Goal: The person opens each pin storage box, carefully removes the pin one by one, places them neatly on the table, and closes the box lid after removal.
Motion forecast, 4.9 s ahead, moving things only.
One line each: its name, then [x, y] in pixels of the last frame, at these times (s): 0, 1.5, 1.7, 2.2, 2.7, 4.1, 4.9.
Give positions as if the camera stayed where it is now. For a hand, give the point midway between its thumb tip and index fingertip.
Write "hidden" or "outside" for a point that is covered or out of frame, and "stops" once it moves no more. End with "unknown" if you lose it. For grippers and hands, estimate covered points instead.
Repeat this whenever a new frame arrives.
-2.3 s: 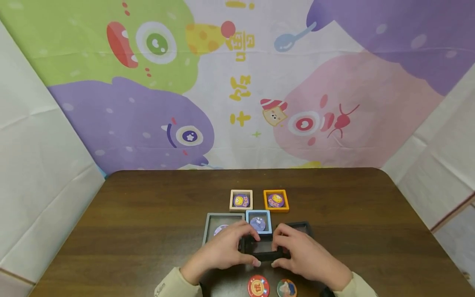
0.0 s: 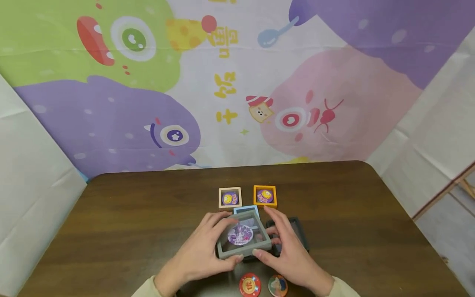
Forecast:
large gray display box: [242, 235] [243, 236] [244, 236] [247, 242] [250, 254] [225, 238] [239, 250]
large purple and white pin: [240, 234] [244, 238] [244, 237] [252, 246] [261, 253] [291, 270] [294, 272]
left hand: [238, 233] [223, 214] [223, 213] [230, 221] [235, 229] [210, 211] [221, 224]
right hand: [257, 223] [254, 234] [254, 237] [247, 252] [249, 254] [280, 267] [260, 236]

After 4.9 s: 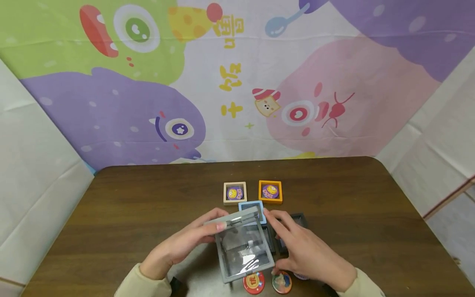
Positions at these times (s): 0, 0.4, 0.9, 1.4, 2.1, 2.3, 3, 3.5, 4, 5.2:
large gray display box: [243, 246] [246, 247] [245, 242] [244, 243] [222, 233] [218, 235] [219, 240] stops
left hand: [225, 220] [236, 235] [238, 241] [239, 245] [218, 236] [214, 237] [214, 246] [214, 246] [214, 245] [218, 240]
right hand: [265, 233] [264, 234] [261, 246] [259, 247] [263, 239] [263, 239] [266, 238] [253, 228] [253, 227] [253, 220]

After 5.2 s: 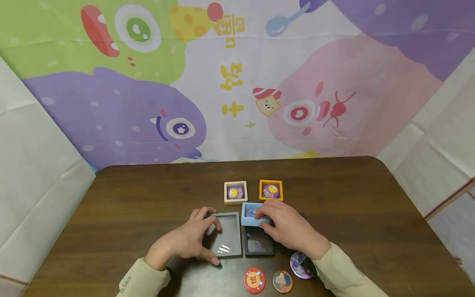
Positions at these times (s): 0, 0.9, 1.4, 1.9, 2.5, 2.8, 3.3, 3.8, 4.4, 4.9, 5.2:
light blue display box: [255, 214] [242, 218] [241, 220] [242, 222] [242, 224] [241, 228] [239, 227] [239, 229] [240, 228] [228, 216] [228, 216]
small blue-violet pin: [253, 214] [240, 219] [241, 221] [241, 223] [241, 224] [242, 230] [240, 233] [242, 235] [247, 236] [236, 250] [232, 270]
left hand: [219, 239] [233, 219] [233, 222] [234, 222] [235, 223] [232, 218] [227, 211] [227, 212] [229, 213] [217, 203] [217, 204]
right hand: [254, 219] [243, 214] [243, 211] [244, 212] [244, 213] [243, 216] [244, 218] [244, 228] [242, 230] [236, 243] [230, 259]

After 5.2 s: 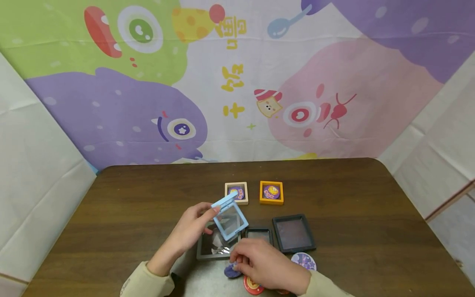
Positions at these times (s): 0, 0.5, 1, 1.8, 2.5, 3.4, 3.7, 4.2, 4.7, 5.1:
light blue display box: [229, 217] [230, 219] [231, 220] [237, 223] [237, 219] [237, 222] [239, 223] [254, 214] stops
left hand: [218, 205] [219, 206] [221, 205] [229, 222] [229, 226] [231, 228] [232, 226] [226, 212] stops
right hand: [230, 259] [232, 256] [241, 223] [241, 225] [241, 228] [242, 229] [242, 228] [254, 217] [259, 219] [259, 221]

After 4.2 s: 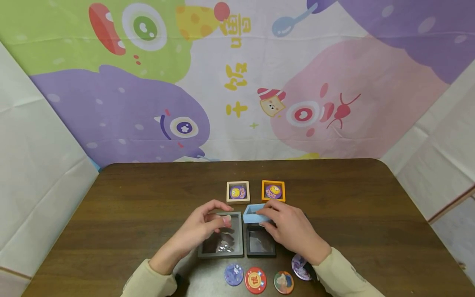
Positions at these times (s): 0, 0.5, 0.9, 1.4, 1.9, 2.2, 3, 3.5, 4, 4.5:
orange display box: [273, 191] [273, 191] [273, 191] [273, 191] [279, 192] [280, 192] [256, 201] [241, 218] stops
purple pin with yellow cartoon: [273, 192] [273, 192] [273, 192] [273, 192] [279, 192] [280, 192] [256, 201] [241, 218] stops
left hand: [228, 211] [229, 213] [230, 214] [229, 214] [231, 216] [230, 216] [231, 211] [238, 222] stops
right hand: [256, 217] [261, 218] [261, 220] [275, 206] [281, 207] [281, 208] [265, 219] [251, 235] [244, 215] [245, 213]

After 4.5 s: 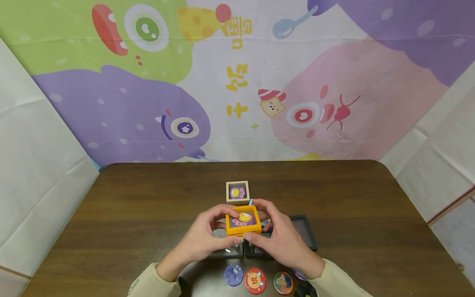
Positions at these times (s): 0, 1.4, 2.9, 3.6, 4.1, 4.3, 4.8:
orange display box: [243, 220] [242, 229] [248, 228] [237, 219] [233, 216] [234, 217] [236, 220]
purple pin with yellow cartoon: [243, 219] [242, 231] [248, 230] [257, 223] [269, 259] [267, 262] [266, 271]
left hand: [236, 223] [234, 218] [237, 216] [230, 211] [226, 208] [226, 208] [228, 212]
right hand: [245, 213] [244, 220] [243, 231] [255, 221] [262, 248] [261, 254] [259, 257]

